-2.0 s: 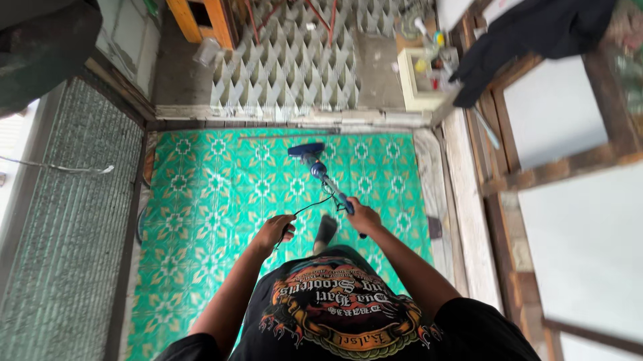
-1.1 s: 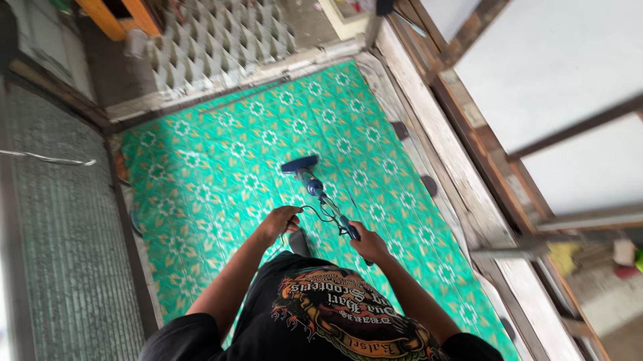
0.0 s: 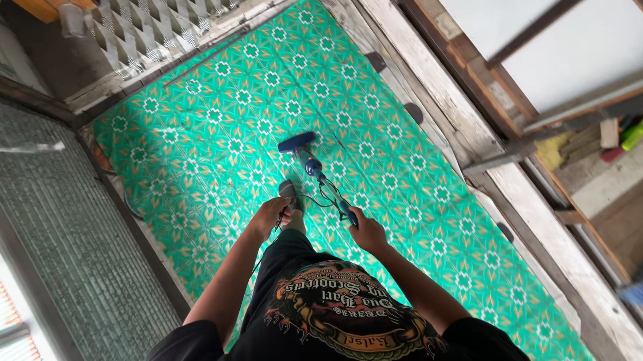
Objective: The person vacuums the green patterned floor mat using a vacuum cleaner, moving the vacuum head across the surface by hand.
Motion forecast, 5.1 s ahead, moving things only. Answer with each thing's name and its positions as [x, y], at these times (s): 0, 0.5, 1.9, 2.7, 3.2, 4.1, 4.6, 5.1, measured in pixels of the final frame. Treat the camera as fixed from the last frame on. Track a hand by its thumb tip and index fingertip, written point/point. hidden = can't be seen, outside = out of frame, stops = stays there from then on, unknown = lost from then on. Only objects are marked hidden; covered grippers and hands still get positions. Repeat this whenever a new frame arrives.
blue stick vacuum cleaner: [313, 167] [283, 116] [279, 51] [315, 126] [337, 182] [328, 151] [316, 91] [310, 48]
black power cord: [308, 199] [274, 158] [265, 66] [300, 152] [331, 214] [321, 186] [303, 133] [290, 87]
left hand: [286, 198]/[290, 206] [258, 166]/[265, 172] [247, 71]/[256, 78] [289, 150]/[295, 157] [316, 208]/[319, 216] [306, 186]/[311, 193] [288, 137]/[291, 144] [277, 92]/[280, 101]
right hand: [352, 227]/[352, 208] [308, 166]/[311, 148] [320, 78]/[317, 66] [355, 183]/[355, 166] [367, 257]/[369, 236] [356, 211]/[358, 194] [334, 139]/[338, 124] [321, 93]/[327, 80]

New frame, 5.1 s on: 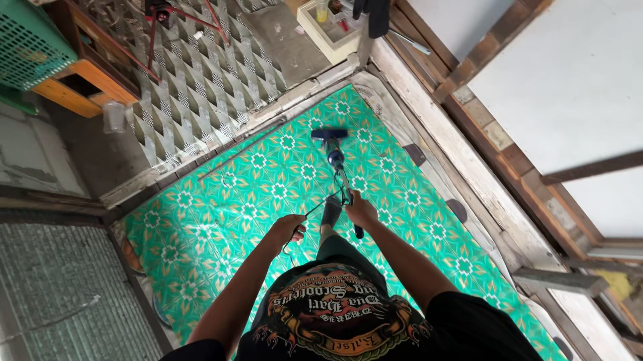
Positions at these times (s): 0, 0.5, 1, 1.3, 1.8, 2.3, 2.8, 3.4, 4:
blue stick vacuum cleaner: [336, 158] [331, 145] [339, 186] [349, 216] [366, 271] [393, 325] [374, 302] [344, 236] [328, 180]
black power cord: [314, 209] [313, 191] [323, 238] [327, 270] [347, 321] outside [362, 351] [336, 281] [328, 224]
left hand: [302, 217]/[305, 223] [299, 199]/[302, 202] [307, 242]/[311, 245] [310, 274]/[314, 278] [327, 321]/[331, 323] [368, 359]/outside [344, 348]/[349, 352] [316, 282]/[321, 289] [312, 228]/[316, 235]
right hand: [348, 207]/[353, 190] [354, 187]/[356, 170] [369, 238]/[370, 220] [372, 279]/[376, 257] [395, 354]/[398, 325] outside outside/[419, 359] [380, 302]/[384, 278] [372, 232]/[371, 210]

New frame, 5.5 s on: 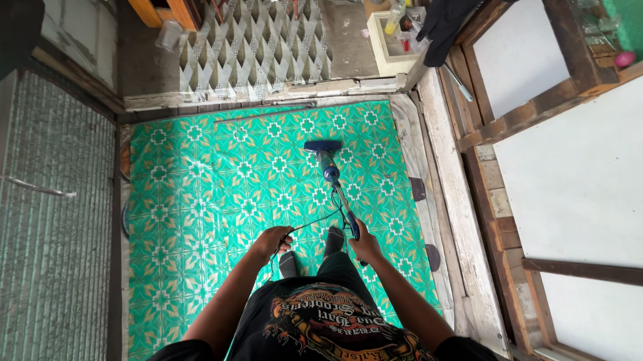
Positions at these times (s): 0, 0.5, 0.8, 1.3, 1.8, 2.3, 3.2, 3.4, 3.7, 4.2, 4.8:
blue stick vacuum cleaner: [332, 174] [335, 178] [336, 161] [335, 179] [338, 212] [347, 258] outside outside outside outside outside
black power cord: [306, 225] [311, 231] [312, 215] [314, 226] [314, 248] [321, 299] outside outside outside outside outside
left hand: [286, 227]/[292, 232] [293, 233]/[298, 241] [297, 222]/[300, 228] [296, 232]/[302, 239] [294, 255]/[302, 256] [303, 308]/[311, 308] outside outside outside outside outside
right hand: [350, 242]/[358, 219] [361, 243]/[366, 223] [356, 216]/[362, 198] [360, 236]/[364, 213] [357, 265]/[364, 240] [369, 312]/[374, 285] outside outside outside outside outside

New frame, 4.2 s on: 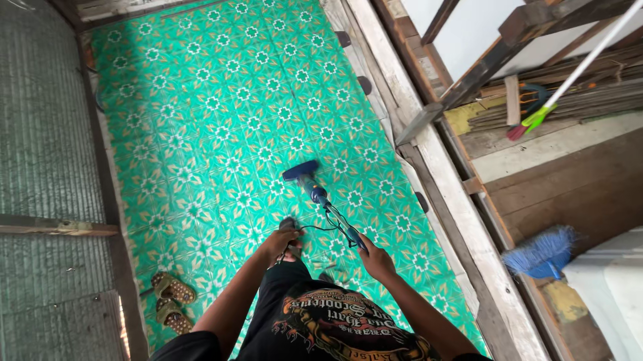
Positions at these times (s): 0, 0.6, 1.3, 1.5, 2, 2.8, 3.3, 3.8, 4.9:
blue stick vacuum cleaner: [318, 196] [279, 137] [226, 46] [216, 18] outside [219, 41] [234, 83] [257, 121] [231, 74]
black power cord: [309, 227] [267, 177] [216, 94] [212, 66] [195, 35] [208, 79] [227, 115] [261, 160] [227, 107]
left hand: [295, 233]/[302, 234] [251, 185]/[256, 191] [203, 96]/[211, 102] [198, 72]/[206, 80] [184, 44]/[191, 52] [191, 87]/[199, 90] [209, 118]/[216, 124] [248, 161]/[254, 167] [216, 110]/[221, 118]
right hand: [360, 251]/[362, 234] [313, 189]/[316, 176] [256, 87]/[262, 78] [243, 57]/[249, 48] [219, 28]/[227, 21] [244, 82]/[252, 74] [259, 131]/[267, 121] [284, 176]/[293, 165] [264, 117]/[270, 108]

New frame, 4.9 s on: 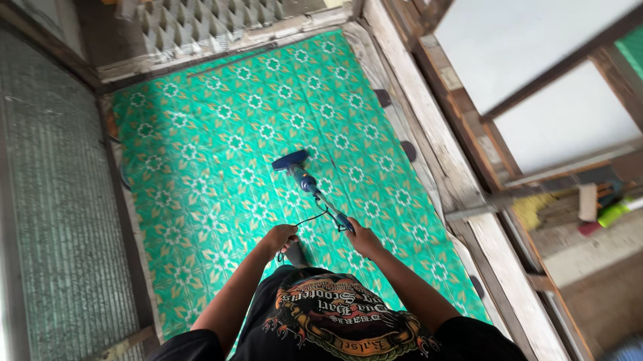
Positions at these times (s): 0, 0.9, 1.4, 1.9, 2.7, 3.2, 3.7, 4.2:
blue stick vacuum cleaner: [308, 185] [275, 118] [261, 84] [272, 105] [307, 166] [345, 223] [355, 235] [319, 196]
black power cord: [306, 221] [271, 164] [264, 127] [270, 142] [304, 208] [346, 256] [357, 260] [325, 227]
left hand: [296, 227]/[299, 232] [264, 173]/[268, 176] [256, 135]/[261, 141] [260, 150]/[264, 156] [295, 213]/[290, 227] [332, 260]/[337, 263] [345, 259]/[349, 263] [311, 234]/[316, 235]
right hand: [347, 232]/[350, 216] [309, 161]/[313, 148] [297, 119]/[300, 107] [304, 134]/[307, 123] [336, 216]/[342, 201] [387, 284]/[392, 263] [398, 295]/[399, 281] [366, 240]/[367, 230]

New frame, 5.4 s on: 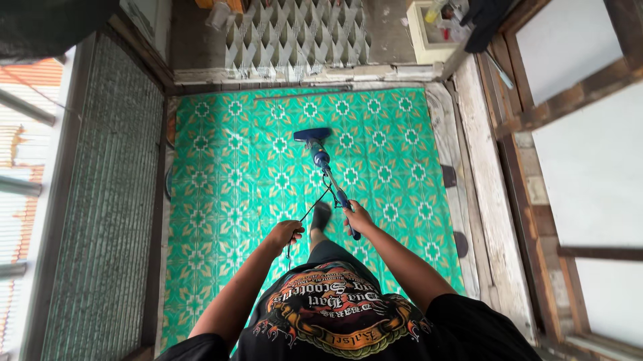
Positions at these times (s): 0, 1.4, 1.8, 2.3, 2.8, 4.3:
blue stick vacuum cleaner: [321, 159] [328, 213] [341, 254] [362, 317] [354, 297] [315, 139]
black power cord: [308, 211] [313, 261] [328, 301] [352, 352] [343, 341] [308, 185]
left hand: [299, 221]/[304, 225] [302, 267]/[304, 274] [309, 309]/[313, 314] [330, 352]/[335, 355] [325, 344]/[327, 350] [294, 194]/[299, 197]
right hand: [342, 209]/[347, 199] [347, 260]/[350, 245] [360, 321]/[363, 303] outside outside/[383, 350] [340, 188]/[343, 176]

